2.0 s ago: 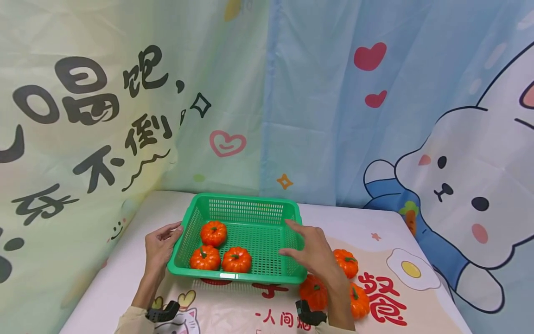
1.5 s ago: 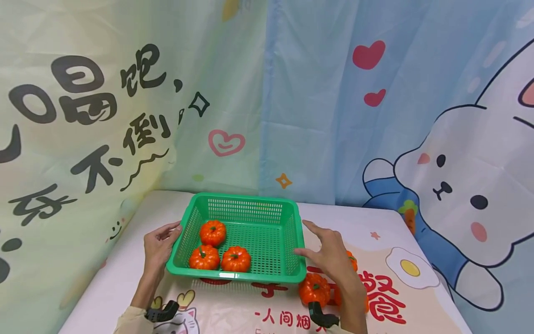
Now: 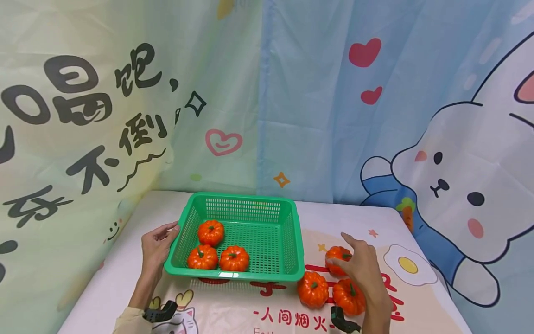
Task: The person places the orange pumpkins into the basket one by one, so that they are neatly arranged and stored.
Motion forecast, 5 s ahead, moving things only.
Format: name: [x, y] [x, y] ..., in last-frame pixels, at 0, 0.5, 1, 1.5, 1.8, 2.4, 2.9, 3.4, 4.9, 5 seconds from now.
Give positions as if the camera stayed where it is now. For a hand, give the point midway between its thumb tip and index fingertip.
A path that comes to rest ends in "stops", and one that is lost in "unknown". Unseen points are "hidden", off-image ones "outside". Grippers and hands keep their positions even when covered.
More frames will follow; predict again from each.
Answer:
small orange pumpkin: [338, 260] [338, 260] [338, 260] [338, 260] [340, 260] [341, 259] [340, 256] [338, 253] [335, 250] [335, 249]
right hand: [339, 243] [344, 247] [346, 250] [345, 253] [345, 253] [345, 253] [344, 250] [343, 247] [339, 244] [339, 244]

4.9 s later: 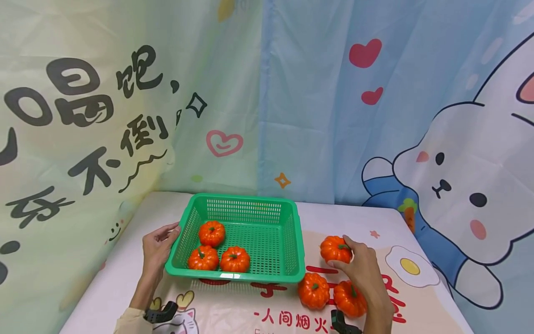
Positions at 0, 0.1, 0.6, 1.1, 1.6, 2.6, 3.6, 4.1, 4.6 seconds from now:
small orange pumpkin: [335, 250] [336, 250] [335, 247] [332, 244] [328, 241] [326, 235] [311, 230] [302, 228] [289, 227]
right hand: [340, 245] [340, 245] [339, 241] [336, 240] [332, 237] [330, 231] [317, 226] [309, 224] [295, 223]

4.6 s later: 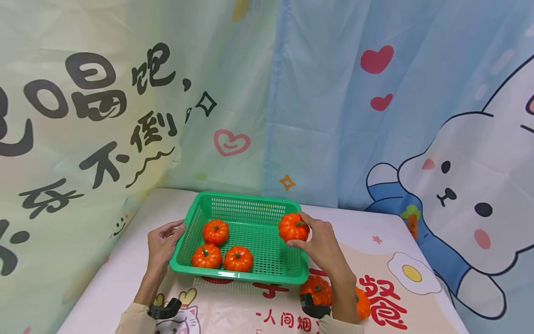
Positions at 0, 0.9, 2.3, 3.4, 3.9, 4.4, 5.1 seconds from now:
small orange pumpkin: [294, 228] [272, 225] [254, 220] [246, 228] [245, 231] stops
right hand: [299, 225] [277, 221] [257, 219] [253, 224] [251, 228] stops

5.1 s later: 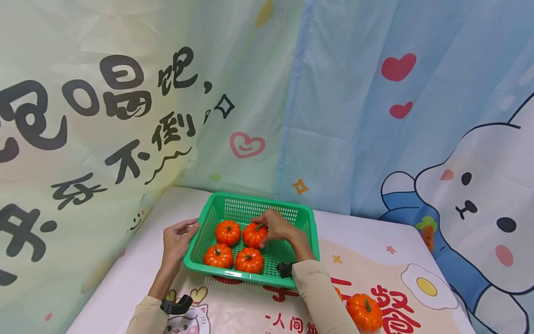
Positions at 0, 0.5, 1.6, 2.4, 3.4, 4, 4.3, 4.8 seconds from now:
right hand: [262, 232] [262, 232] [264, 227] [278, 223] [298, 230] [313, 237] [321, 241] [329, 251]

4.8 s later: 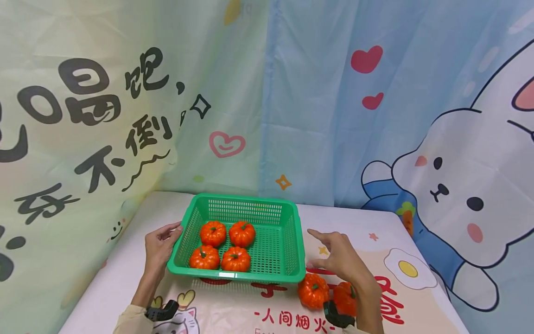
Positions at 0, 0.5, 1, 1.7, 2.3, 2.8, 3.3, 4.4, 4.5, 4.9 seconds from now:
right hand: [312, 243] [315, 258] [315, 270] [312, 281] [313, 283] [313, 283] [313, 281] [317, 278] stops

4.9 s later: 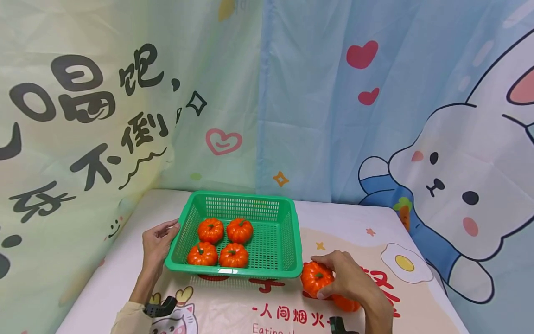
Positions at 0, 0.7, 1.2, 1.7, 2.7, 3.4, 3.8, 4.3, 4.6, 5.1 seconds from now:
small orange pumpkin: [317, 279] [319, 278] [320, 276] [318, 271] [308, 265] [297, 257] [293, 253] [289, 250] [287, 249] [282, 249]
right hand: [317, 273] [319, 272] [321, 270] [317, 267] [305, 261] [297, 253] [294, 249] [289, 246] [288, 245] [283, 245]

